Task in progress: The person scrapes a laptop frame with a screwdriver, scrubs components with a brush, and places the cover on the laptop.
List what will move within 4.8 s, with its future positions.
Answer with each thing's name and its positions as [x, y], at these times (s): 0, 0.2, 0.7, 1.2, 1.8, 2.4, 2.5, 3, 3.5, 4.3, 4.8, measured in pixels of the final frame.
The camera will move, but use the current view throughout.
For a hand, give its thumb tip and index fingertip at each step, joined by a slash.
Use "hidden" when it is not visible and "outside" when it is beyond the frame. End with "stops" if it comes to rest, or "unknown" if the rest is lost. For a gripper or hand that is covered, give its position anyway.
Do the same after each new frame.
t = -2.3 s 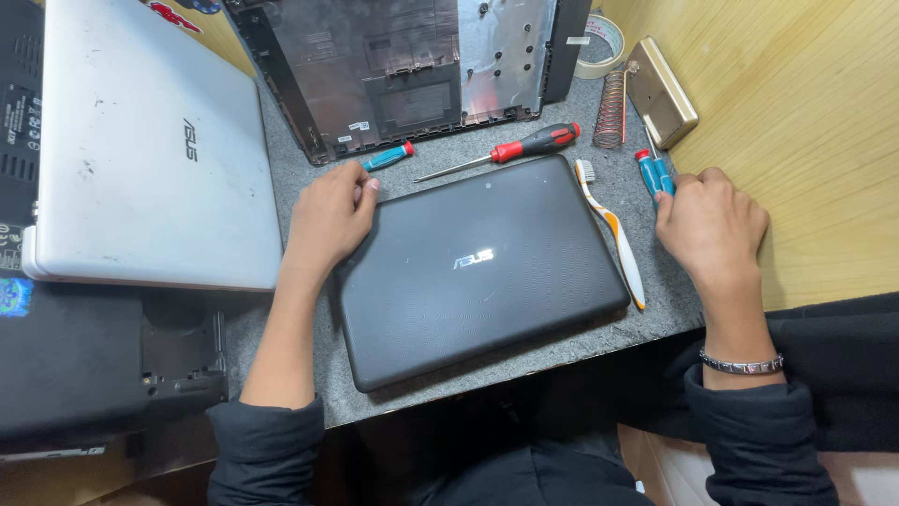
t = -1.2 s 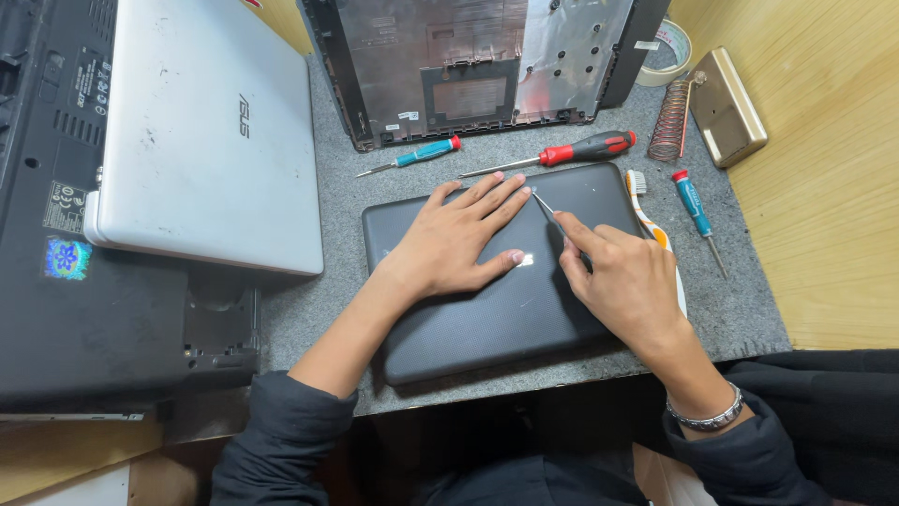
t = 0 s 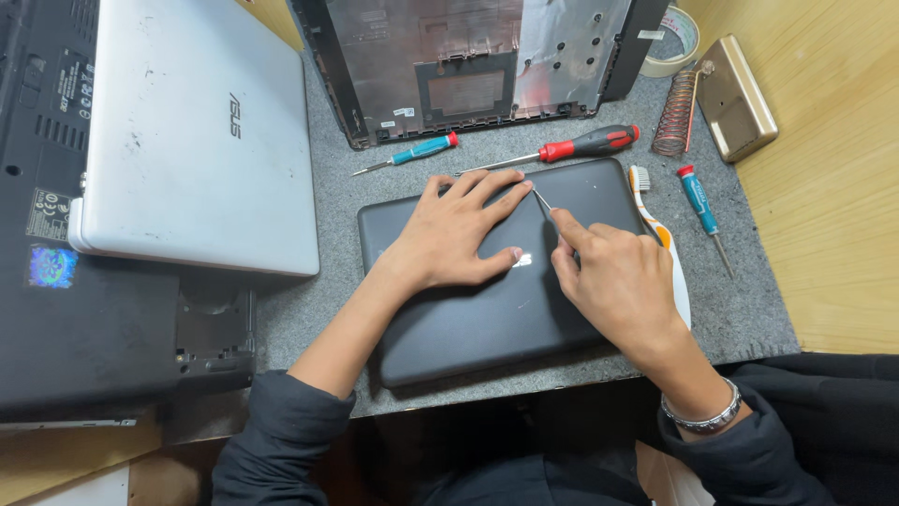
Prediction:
right hand: [564, 243]/[560, 223] [565, 243]/[559, 222] [564, 243]/[558, 223] [564, 243]/[556, 221] [563, 243]/[555, 223] [566, 240]/[560, 222] [568, 237]/[560, 222] [566, 235]/[561, 222] [567, 231]/[560, 218] [578, 247]/[569, 218] [561, 205]/[545, 188]

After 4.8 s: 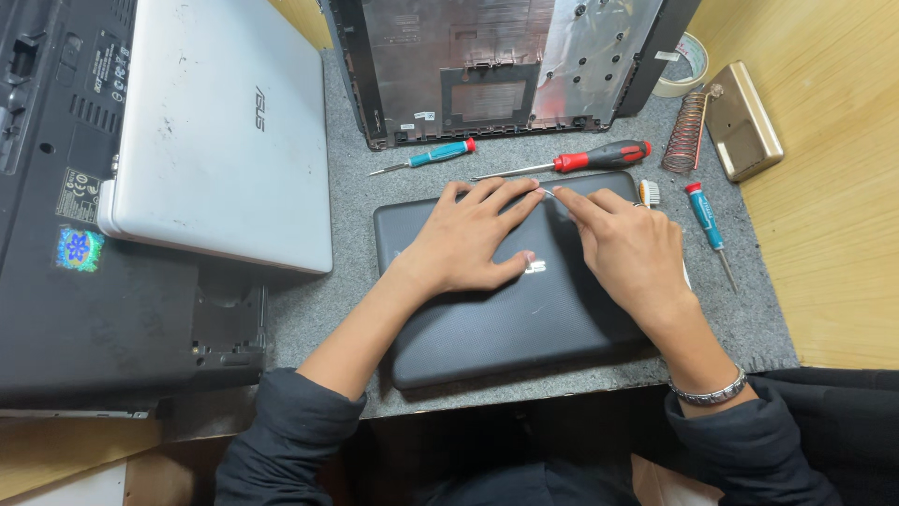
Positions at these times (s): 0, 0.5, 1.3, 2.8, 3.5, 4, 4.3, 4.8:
teal-handled flat-tip screwdriver: [579, 215] [583, 213] [582, 217] [584, 218] [589, 207] [583, 217] [598, 210] [575, 223]
right hand: [577, 213]/[562, 196] [586, 229]/[571, 217] [577, 229]/[573, 220] [578, 225]/[566, 215] [593, 212]/[585, 200] [587, 222]/[580, 221] [602, 216]/[595, 213] [581, 229]/[574, 228]

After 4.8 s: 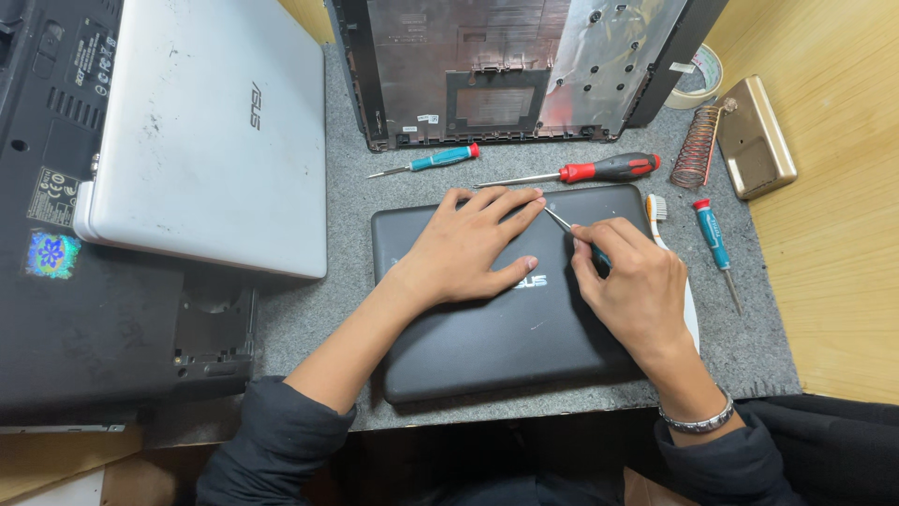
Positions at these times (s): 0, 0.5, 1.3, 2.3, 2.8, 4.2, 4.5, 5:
teal-handled flat-tip screwdriver: [577, 236] [573, 235] [567, 234] [564, 232] [565, 231] [563, 223] stops
right hand: [583, 243]/[576, 241] [582, 248]/[573, 237] [584, 267]/[567, 236] [584, 267]/[566, 233] [584, 263]/[568, 233] [586, 260]/[569, 230] stops

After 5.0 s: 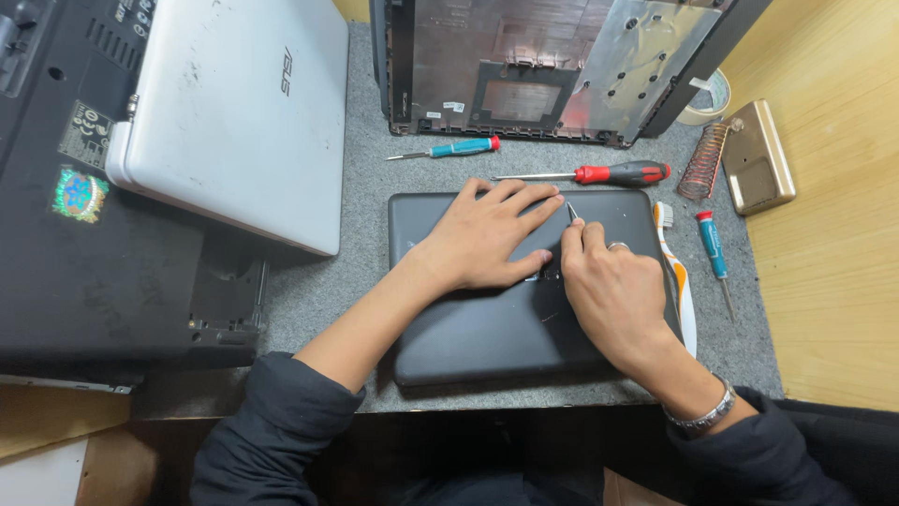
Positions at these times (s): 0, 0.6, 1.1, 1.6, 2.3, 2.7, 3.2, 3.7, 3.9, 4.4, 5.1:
right hand: [592, 259]/[581, 225] [590, 255]/[580, 228] [566, 252]/[580, 231] [582, 256]/[581, 232] [591, 263]/[580, 228] [593, 265]/[582, 231] [594, 260]/[583, 227] [594, 255]/[583, 226] [593, 258]/[581, 225] [590, 269]/[581, 236] [595, 266]/[583, 230]

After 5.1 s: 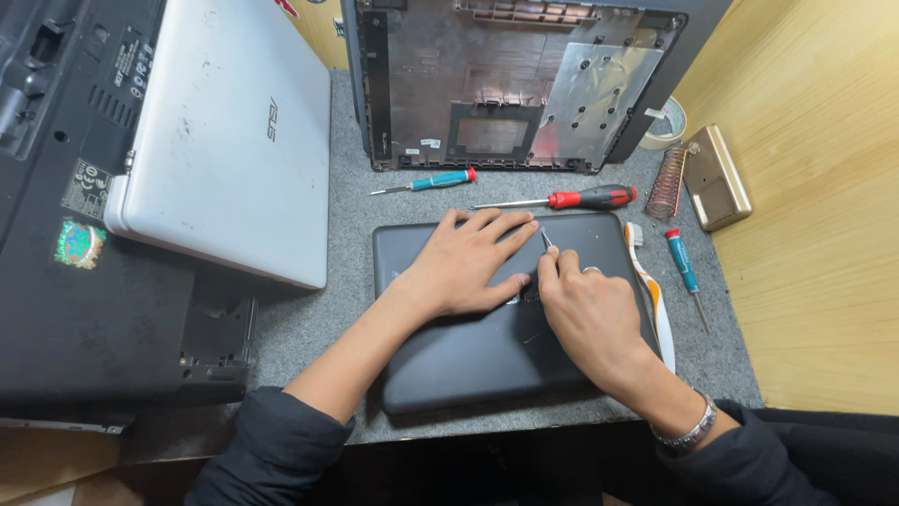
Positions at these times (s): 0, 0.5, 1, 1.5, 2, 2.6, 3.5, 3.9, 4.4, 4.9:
teal-handled flat-tip screwdriver: [552, 252] [552, 251] [553, 245] [554, 243] [554, 244] [553, 249] [552, 251] [579, 212] [586, 216] [605, 211]
left hand: [525, 280]/[533, 229] [525, 278]/[534, 228] [525, 280]/[533, 229] [525, 277]/[533, 227] [525, 279]/[532, 229] [524, 278]/[534, 227] [525, 278]/[534, 227] [534, 281]/[539, 229] [553, 293]/[558, 241] [485, 226]/[489, 206]
right hand: [570, 287]/[556, 253] [571, 284]/[556, 253] [571, 279]/[557, 247] [571, 276]/[559, 248] [572, 277]/[556, 244] [571, 287]/[555, 250] [570, 285]/[555, 250] [586, 227]/[581, 215] [582, 217]/[573, 204] [600, 209]/[591, 195]

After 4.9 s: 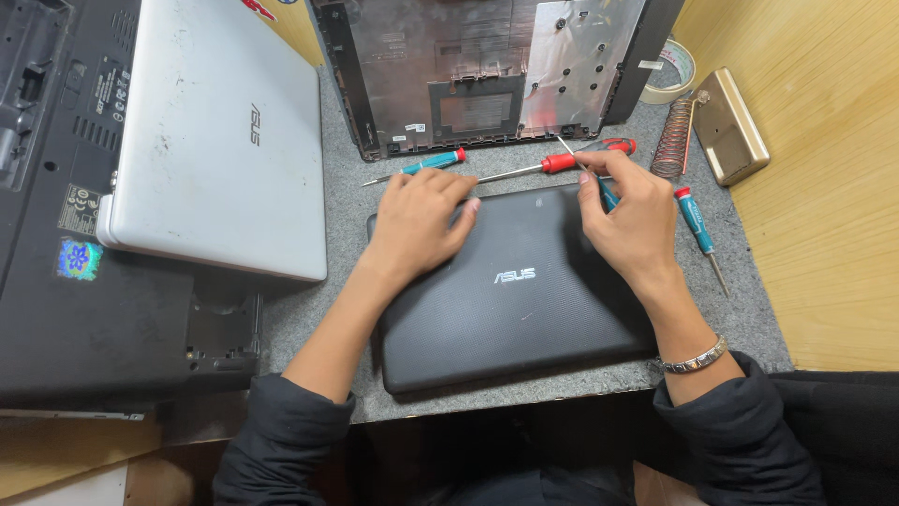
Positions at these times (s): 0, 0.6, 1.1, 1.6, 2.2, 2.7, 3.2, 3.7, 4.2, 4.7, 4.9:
teal-handled flat-tip screwdriver: [594, 176] [569, 201] [538, 238] [558, 242] [563, 266] [555, 270] [552, 271] [559, 262] [604, 219] [640, 186] [637, 188]
left hand: [472, 206]/[477, 185] [450, 192]/[447, 197] [445, 186]/[438, 202] [454, 196]/[449, 197] [497, 247]/[480, 196] [505, 263]/[481, 195] [505, 264]/[481, 195] [500, 262]/[483, 197] [507, 241]/[484, 195] [493, 214]/[475, 203] [490, 211]/[474, 199]
right hand: [589, 175]/[577, 161] [557, 196]/[553, 188] [528, 242]/[523, 235] [551, 247]/[543, 244] [559, 265]/[555, 264] [558, 266]/[563, 274] [555, 263]/[569, 277] [557, 257]/[569, 269] [595, 214]/[598, 217] [609, 195]/[636, 183] [607, 200]/[634, 182]

